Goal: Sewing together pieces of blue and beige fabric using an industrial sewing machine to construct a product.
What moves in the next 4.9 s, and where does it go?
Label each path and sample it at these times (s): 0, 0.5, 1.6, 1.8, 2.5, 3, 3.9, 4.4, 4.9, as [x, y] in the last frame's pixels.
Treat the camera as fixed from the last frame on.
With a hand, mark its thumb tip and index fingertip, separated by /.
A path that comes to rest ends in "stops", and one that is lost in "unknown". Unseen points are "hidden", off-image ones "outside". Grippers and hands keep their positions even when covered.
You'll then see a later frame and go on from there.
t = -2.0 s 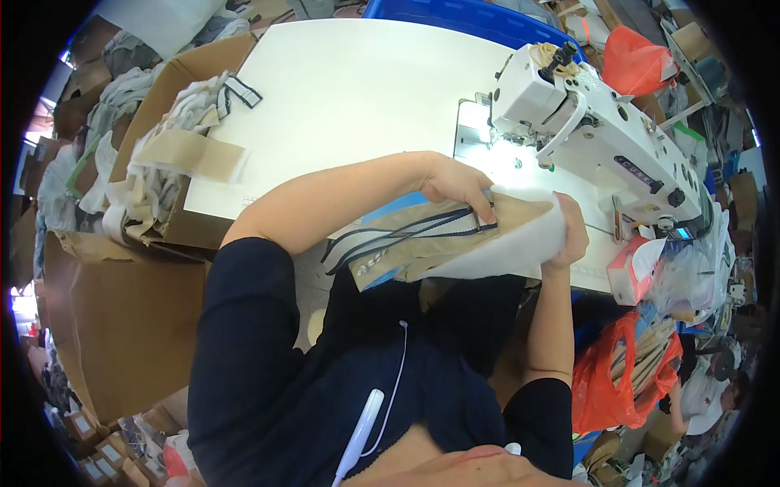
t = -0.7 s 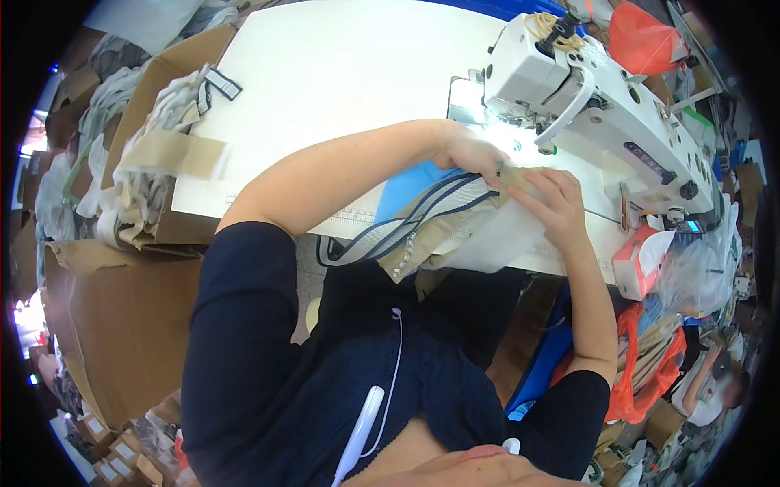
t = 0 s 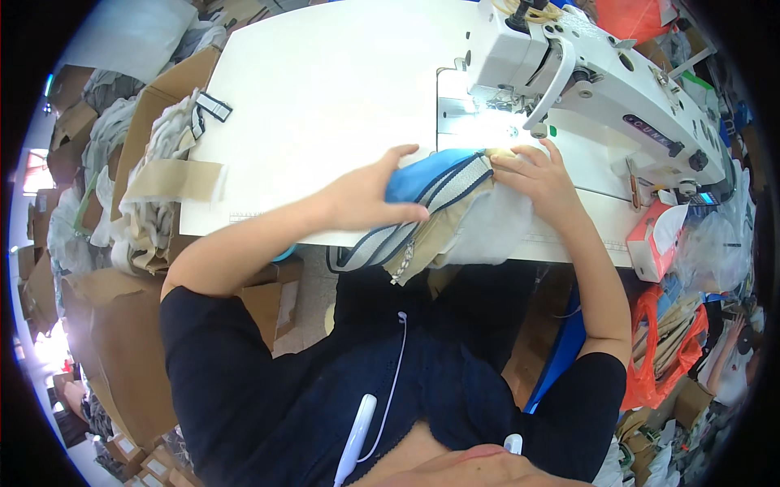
beige and blue fabric bag with striped strap: [448, 207] [400, 168] [428, 163] [441, 159] [406, 174] [412, 180] [417, 174] [413, 179] [379, 136]
left hand: [421, 227]/[413, 159] [365, 125]/[404, 124] [436, 152]/[462, 136] [446, 147]/[459, 125] [451, 144]/[460, 133] [454, 147]/[461, 141] [441, 141]/[446, 129] [447, 144]/[451, 131] [454, 139]/[463, 133]
right hand: [519, 181]/[497, 172] [507, 176]/[484, 164] [537, 160]/[526, 139] [543, 180]/[526, 146] [497, 161]/[492, 145] [484, 149]/[489, 141] [487, 148]/[490, 144] [478, 157]/[488, 139] [499, 145]/[496, 141]

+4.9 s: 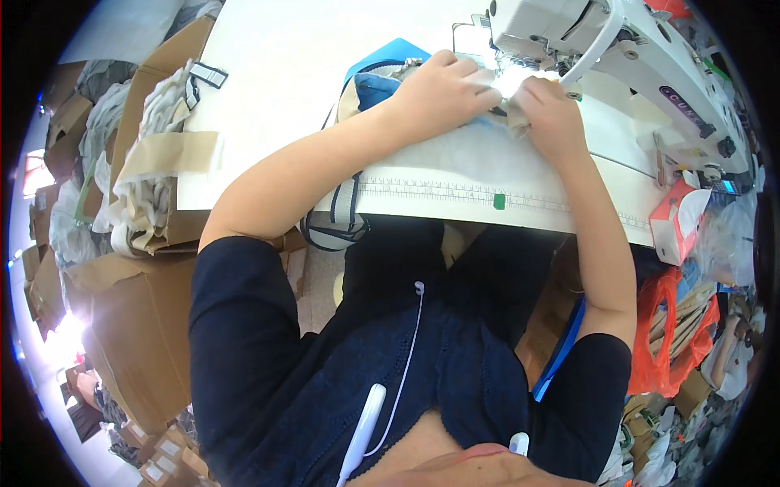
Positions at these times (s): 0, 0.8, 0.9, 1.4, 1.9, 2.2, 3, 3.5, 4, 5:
beige and blue fabric bag with striped strap: [390, 95] [416, 104] [414, 100] [411, 97] [411, 92] [411, 96] [416, 85] [408, 86] [400, 78] [420, 105]
left hand: [473, 99]/[483, 93] [470, 124]/[495, 118] [465, 122]/[495, 116] [467, 112]/[492, 103] [459, 103]/[493, 98] [462, 110]/[492, 102] [465, 94]/[487, 90] [470, 94]/[483, 88] [462, 81]/[484, 79] [464, 67]/[483, 65]
right hand: [521, 108]/[518, 103] [538, 140]/[514, 126] [539, 137]/[517, 126] [534, 128]/[518, 118] [536, 117]/[523, 111] [533, 131]/[513, 118] [533, 123]/[513, 110] [532, 123]/[511, 107] [534, 115]/[510, 97] [542, 102]/[515, 75]

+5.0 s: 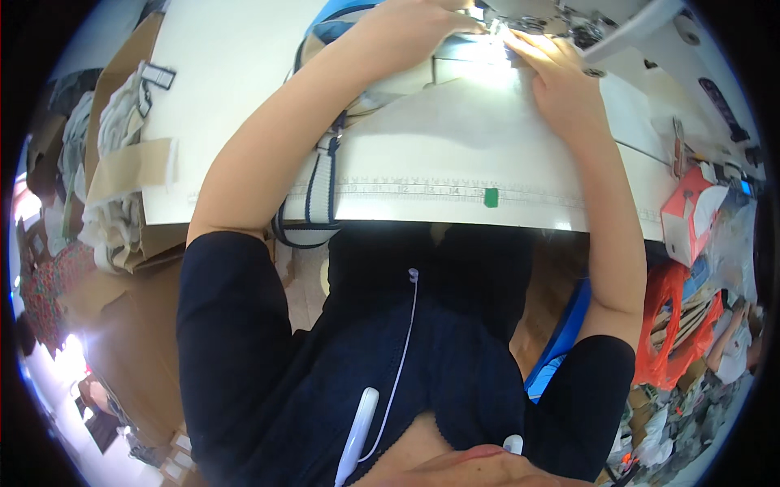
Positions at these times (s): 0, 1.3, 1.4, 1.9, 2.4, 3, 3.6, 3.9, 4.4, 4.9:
beige and blue fabric bag with striped strap: [396, 75] [384, 71] [397, 49] [442, 59] [471, 79] [461, 67] [483, 75] [476, 70] [483, 76] [483, 72]
left hand: [447, 29]/[472, 26] [242, 76]/[275, 57] [273, 0]/outside [407, 75]/[442, 43] [444, 79]/[474, 71] [418, 61]/[462, 29] [454, 79]/[477, 63] [427, 69]/[456, 66] [466, 103]/[470, 76] [464, 82]/[475, 63]
right hand: [545, 70]/[511, 37] [489, 138]/[495, 136] [498, 133]/[505, 130] [556, 119]/[564, 103] [505, 121]/[510, 47] [542, 100]/[530, 89] [549, 95]/[542, 86] [543, 94]/[532, 86] [540, 93]/[526, 84] [503, 113]/[514, 78]

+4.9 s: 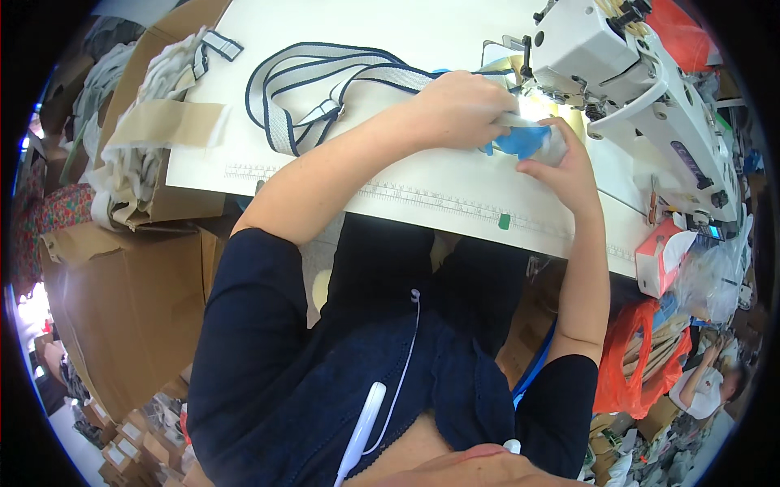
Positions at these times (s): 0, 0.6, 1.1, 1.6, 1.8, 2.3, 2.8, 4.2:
beige and blue fabric bag with striped strap: [509, 124] [502, 125] [504, 124] [507, 121] [512, 118] [507, 119] [514, 118] [503, 106]
left hand: [494, 130]/[504, 116] [484, 122]/[503, 116] [484, 124]/[503, 116] [490, 118]/[508, 114] [489, 122]/[505, 121] [484, 137]/[508, 137] [481, 120]/[504, 120] [483, 116]/[501, 114]
right hand: [519, 158]/[530, 133] [524, 139]/[537, 126] [536, 147]/[547, 123] [533, 142]/[540, 131] [538, 136]/[537, 129] [535, 160]/[528, 153] [541, 146]/[530, 143] [536, 152]/[525, 142]

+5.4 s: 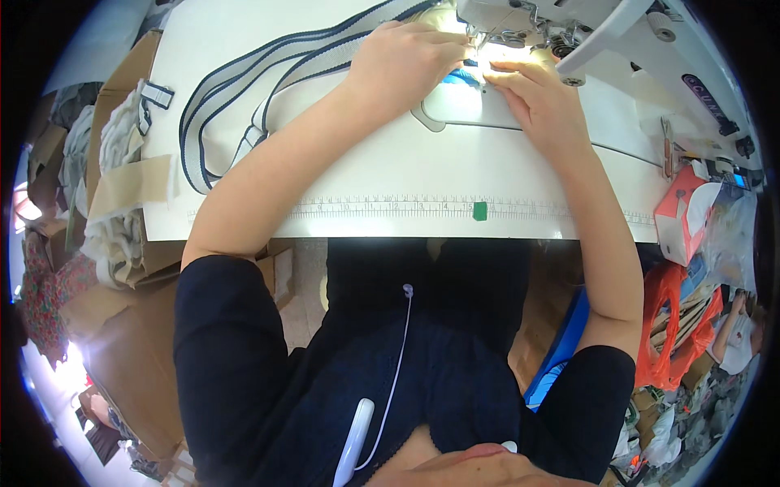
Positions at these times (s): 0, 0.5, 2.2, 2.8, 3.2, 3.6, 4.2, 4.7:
beige and blue fabric bag with striped strap: [453, 55] [449, 50] outside outside [341, 20] [341, 27] [356, 13] [373, 26]
left hand: [456, 67]/[457, 53] [456, 55]/[458, 41] outside/[352, 2] [310, 7]/[325, 12] [360, 85]/[368, 63] [379, 97]/[404, 65] [442, 56]/[450, 33] [469, 86]/[461, 49]
right hand: [498, 87]/[491, 84] [509, 87]/[488, 69] [523, 90]/[513, 71] [516, 88]/[507, 73] [516, 88]/[509, 73] [521, 87]/[513, 75] [514, 88]/[505, 79] [509, 98]/[494, 79]

